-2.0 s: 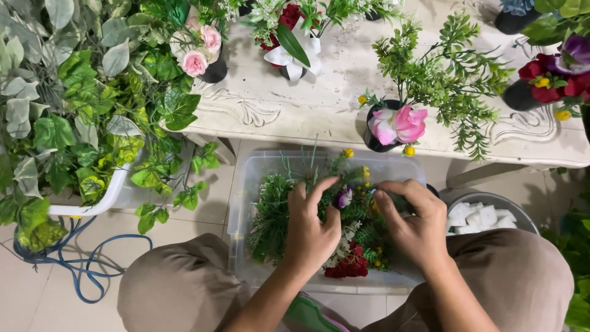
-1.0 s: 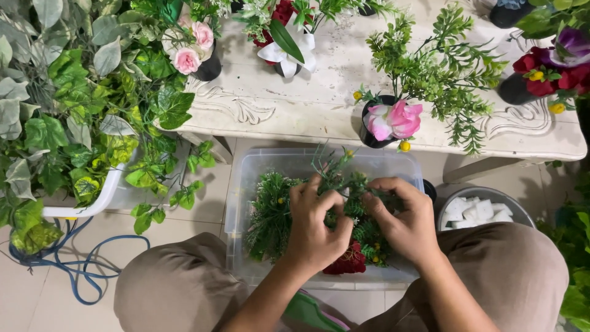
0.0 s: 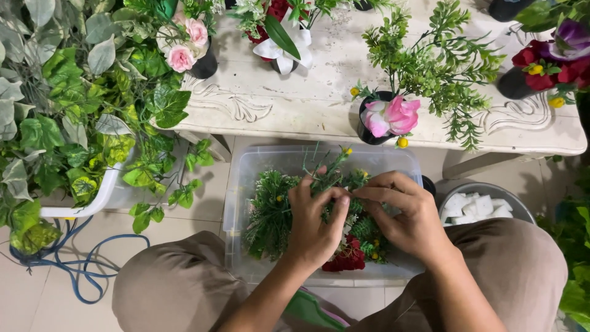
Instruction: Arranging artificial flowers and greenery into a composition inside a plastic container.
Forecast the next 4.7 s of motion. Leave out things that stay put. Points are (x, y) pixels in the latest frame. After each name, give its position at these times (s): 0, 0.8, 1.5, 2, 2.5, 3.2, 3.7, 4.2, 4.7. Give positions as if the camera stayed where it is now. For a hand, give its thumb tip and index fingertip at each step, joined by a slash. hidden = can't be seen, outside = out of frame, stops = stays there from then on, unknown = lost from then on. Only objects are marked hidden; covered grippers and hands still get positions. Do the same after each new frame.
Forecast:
left hand: (350, 200)/(350, 201) (346, 193)/(340, 194) (346, 193)/(341, 194) (344, 192)/(340, 196) (352, 195)/(342, 199) stops
right hand: (369, 198)/(357, 195) (373, 195)/(369, 184) (370, 205)/(371, 197) (362, 204)/(363, 202) (376, 197)/(366, 188) (378, 192)/(375, 165) (384, 197)/(384, 184) (369, 202)/(370, 186) (357, 202)/(358, 191)

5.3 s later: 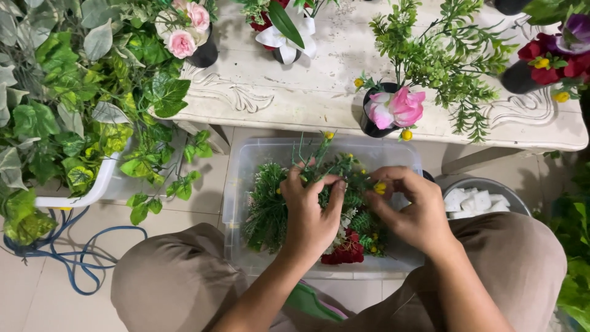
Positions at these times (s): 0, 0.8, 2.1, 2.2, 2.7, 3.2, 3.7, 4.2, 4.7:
left hand: (343, 184)/(341, 183) (348, 186)/(345, 187) (355, 191)/(353, 193) (354, 190)/(350, 192) (351, 192)/(348, 194) (351, 194)/(351, 194) (356, 196)/(359, 187) (356, 193)/(361, 179) (359, 196)/(360, 191)
right hand: (371, 195)/(375, 174) (377, 188)/(383, 171) (385, 184)/(386, 174) (380, 188)/(384, 181) (374, 190)/(368, 185) (366, 197)/(362, 189) (372, 191)/(373, 177) (385, 185)/(388, 155) (375, 191)/(376, 169)

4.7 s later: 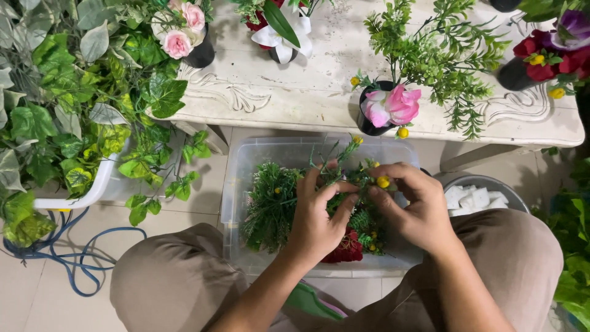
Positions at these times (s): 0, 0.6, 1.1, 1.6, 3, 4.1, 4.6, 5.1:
green sprig with yellow buds: (345, 170) (349, 169) (346, 170) (346, 168) (339, 165) (331, 168) stops
left hand: (357, 195)/(358, 190) (359, 195)/(358, 198) (349, 192)/(345, 196) (355, 192)/(361, 180) (361, 198)/(356, 199) (356, 199)/(347, 195) stops
right hand: (373, 190)/(374, 168) (386, 188)/(389, 170) (386, 191)/(387, 183) (390, 186)/(383, 177) (392, 196)/(390, 191) (385, 200)/(384, 193) stops

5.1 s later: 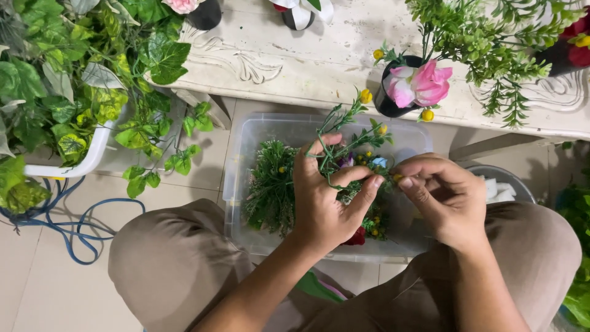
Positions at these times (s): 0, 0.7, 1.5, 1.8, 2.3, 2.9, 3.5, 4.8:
green sprig with yellow buds: (350, 148) (350, 148) (352, 149) (352, 149) (363, 151) (373, 157) (369, 160) (362, 167)
left hand: (378, 180)/(369, 176) (377, 181)/(369, 179) (375, 181)/(370, 176) (376, 182)/(369, 165) (372, 178)/(368, 178) (341, 158)/(361, 142) (386, 183)/(377, 176) (378, 190)/(365, 187)
right hand: (404, 185)/(406, 174) (403, 183)/(404, 172) (391, 187)/(392, 177) (399, 190)/(406, 158) (401, 178)/(409, 156) (418, 163)/(416, 145) (410, 176)/(408, 160) (411, 179)/(410, 164)

